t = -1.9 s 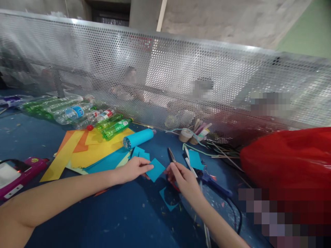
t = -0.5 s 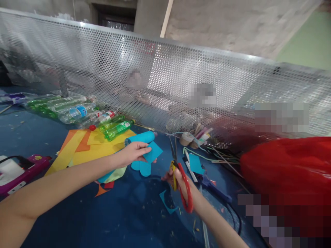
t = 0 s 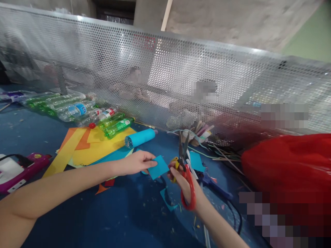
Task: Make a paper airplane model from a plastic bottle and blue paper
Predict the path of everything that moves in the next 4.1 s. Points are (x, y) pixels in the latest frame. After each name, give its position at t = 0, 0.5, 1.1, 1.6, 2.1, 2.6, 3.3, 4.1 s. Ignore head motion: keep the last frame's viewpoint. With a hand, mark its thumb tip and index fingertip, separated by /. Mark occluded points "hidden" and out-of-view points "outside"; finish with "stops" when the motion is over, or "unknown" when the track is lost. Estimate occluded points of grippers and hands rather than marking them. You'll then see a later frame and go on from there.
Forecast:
scissors with red and yellow handles: (184, 167) (182, 170) (180, 173) (173, 178) (177, 173) (183, 171) (173, 180) (173, 180)
small folded blue paper piece: (159, 167) (159, 176) (157, 179) (152, 187) (155, 177) (154, 157) stops
left hand: (162, 163)/(160, 170) (164, 173)/(158, 179) (162, 176)/(158, 180) (161, 177)/(159, 178) (161, 169)/(159, 170) (156, 152)/(155, 157) stops
right hand: (170, 165)/(170, 167) (166, 170)/(169, 170) (163, 173)/(170, 172) (159, 179)/(164, 178) (162, 172)/(168, 173) (172, 169)/(171, 174) (164, 177)/(171, 188) (163, 178)/(169, 188)

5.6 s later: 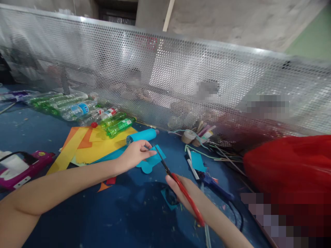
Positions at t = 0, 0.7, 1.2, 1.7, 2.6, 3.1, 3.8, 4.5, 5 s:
scissors with red and yellow handles: (175, 180) (174, 179) (174, 177) (178, 166) (182, 166) stops
small folded blue paper piece: (154, 157) (154, 157) (152, 156) (149, 159) (151, 168) (157, 179) (160, 180) (157, 178) (157, 178)
narrow blue paper strip: (160, 152) (160, 152) (158, 158) (156, 164) (185, 148) stops
left hand: (157, 152)/(151, 150) (156, 152)/(150, 150) (155, 151)/(150, 150) (153, 152)/(151, 153) (154, 162)/(152, 162) (151, 160)/(153, 154) (157, 185)/(157, 185) (156, 181)/(155, 183) (155, 180)/(157, 181)
right hand: (165, 175)/(174, 189) (165, 172)/(176, 190) (165, 171)/(177, 187) (180, 168)/(181, 165) (180, 157)/(178, 154) (162, 178)/(162, 175) (163, 173)/(160, 174) (160, 185)/(161, 186) (160, 182)/(162, 185)

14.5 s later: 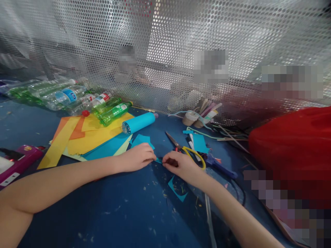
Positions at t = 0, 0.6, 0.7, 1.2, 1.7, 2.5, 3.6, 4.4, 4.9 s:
small folded blue paper piece: (159, 161) (159, 160) (159, 160) (158, 160) (158, 159) (162, 158) (165, 145) (160, 149) (161, 154)
dark blue hot glue gun: (219, 167) (219, 167) (219, 167) (219, 167) (219, 167) (219, 167) (219, 167) (217, 163) (223, 159)
left hand: (154, 160)/(157, 162) (156, 161)/(156, 162) (156, 160)/(155, 162) (156, 160)/(157, 161) (156, 161)/(156, 161) (156, 157)/(158, 158) (166, 148)/(164, 149) (163, 148)/(159, 148) (165, 154)/(161, 154)
right hand: (165, 164)/(164, 165) (165, 163)/(163, 165) (165, 163)/(163, 164) (165, 162)/(162, 164) (164, 162)/(163, 164) (166, 153)/(163, 150) (165, 151)/(164, 151) (221, 166)/(215, 162) (231, 168)/(222, 158)

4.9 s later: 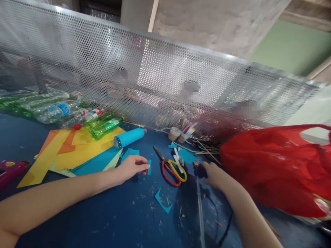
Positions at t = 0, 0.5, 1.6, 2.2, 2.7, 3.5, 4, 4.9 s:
small folded blue paper piece: (149, 167) (149, 167) (143, 156) (143, 155) (142, 156) (141, 150) (139, 150) (142, 155)
dark blue hot glue gun: (200, 171) (202, 167) (163, 162) (163, 163) (162, 164) (160, 165) (159, 167) (193, 162)
left hand: (152, 166)/(149, 167) (152, 166)/(149, 166) (144, 157)/(144, 155) (144, 156)/(144, 154) (143, 156)/(143, 154) (142, 151)/(141, 148) (140, 148)/(139, 145) (143, 153)/(142, 150)
right hand: (207, 179)/(200, 170) (207, 172)/(203, 164) (157, 165)/(158, 174) (156, 165)/(158, 174) (155, 166)/(159, 175) (153, 170)/(159, 179) (152, 172)/(157, 179) (186, 151)/(186, 159)

